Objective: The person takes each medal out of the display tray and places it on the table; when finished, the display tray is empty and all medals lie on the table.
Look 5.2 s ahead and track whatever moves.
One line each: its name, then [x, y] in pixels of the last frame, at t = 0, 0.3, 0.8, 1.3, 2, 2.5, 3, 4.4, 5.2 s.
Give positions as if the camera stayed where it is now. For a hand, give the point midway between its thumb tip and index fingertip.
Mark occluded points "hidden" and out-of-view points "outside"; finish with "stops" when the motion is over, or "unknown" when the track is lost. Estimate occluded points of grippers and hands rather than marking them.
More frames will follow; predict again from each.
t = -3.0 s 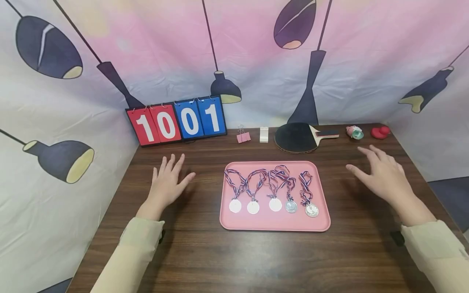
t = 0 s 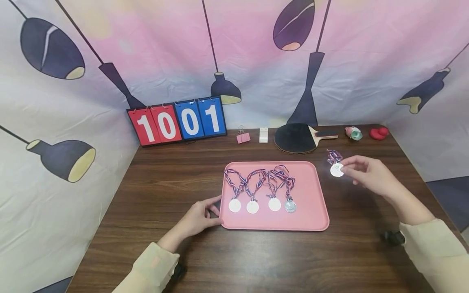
silver medal with striped ribbon: [337, 169] [338, 166] [338, 179] stops
silver medal with striped ribbon: [290, 206] [290, 206] [290, 206] [290, 206] [290, 206] [290, 206] [289, 206] [337, 157] [367, 175]
right hand: [336, 168] [338, 164] [336, 176] [339, 180] [292, 205] [286, 208] [286, 208] [338, 159] [368, 177]

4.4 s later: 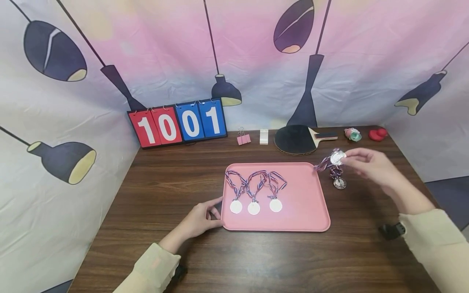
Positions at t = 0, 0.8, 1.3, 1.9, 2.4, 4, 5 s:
silver medal with striped ribbon: [337, 158] [367, 175] [369, 182] [370, 185] stops
silver medal with striped ribbon: [276, 205] [276, 205] [276, 205] [276, 205] [276, 205] [276, 205] [299, 196]
right hand: [338, 159] [368, 177] [370, 183] [367, 178] [303, 191] [273, 206] [300, 193]

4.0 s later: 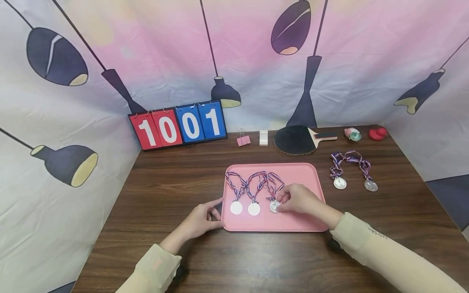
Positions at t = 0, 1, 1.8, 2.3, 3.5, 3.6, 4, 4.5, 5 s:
silver medal with striped ribbon: [276, 206] [298, 196] [370, 200] [371, 220] [373, 234] stops
right hand: [273, 207] [299, 194] [371, 200] [374, 220] [364, 212] [351, 207] [320, 193] stops

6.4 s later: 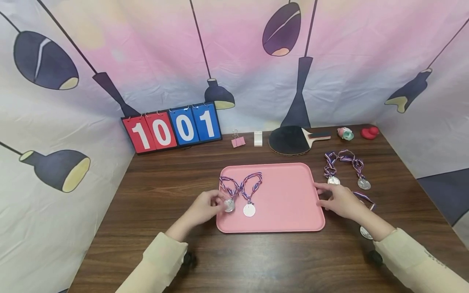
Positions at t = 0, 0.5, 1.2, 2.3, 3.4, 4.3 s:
silver medal with striped ribbon: [229, 206] [202, 172] [193, 190] [190, 195] stops
silver medal with striped ribbon: [249, 210] [249, 210] [249, 210] [249, 210] [250, 210] [219, 181]
left hand: [221, 204] [195, 172] [186, 188] [229, 206] [243, 211] [211, 178]

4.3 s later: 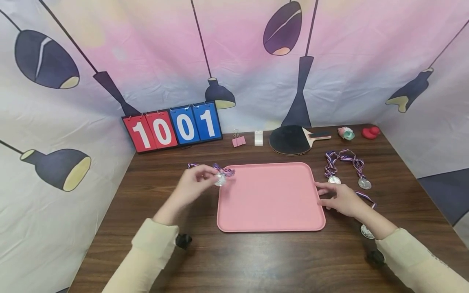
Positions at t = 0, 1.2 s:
silver medal with striped ribbon: [220, 180] [167, 195]
left hand: [212, 177] [159, 192]

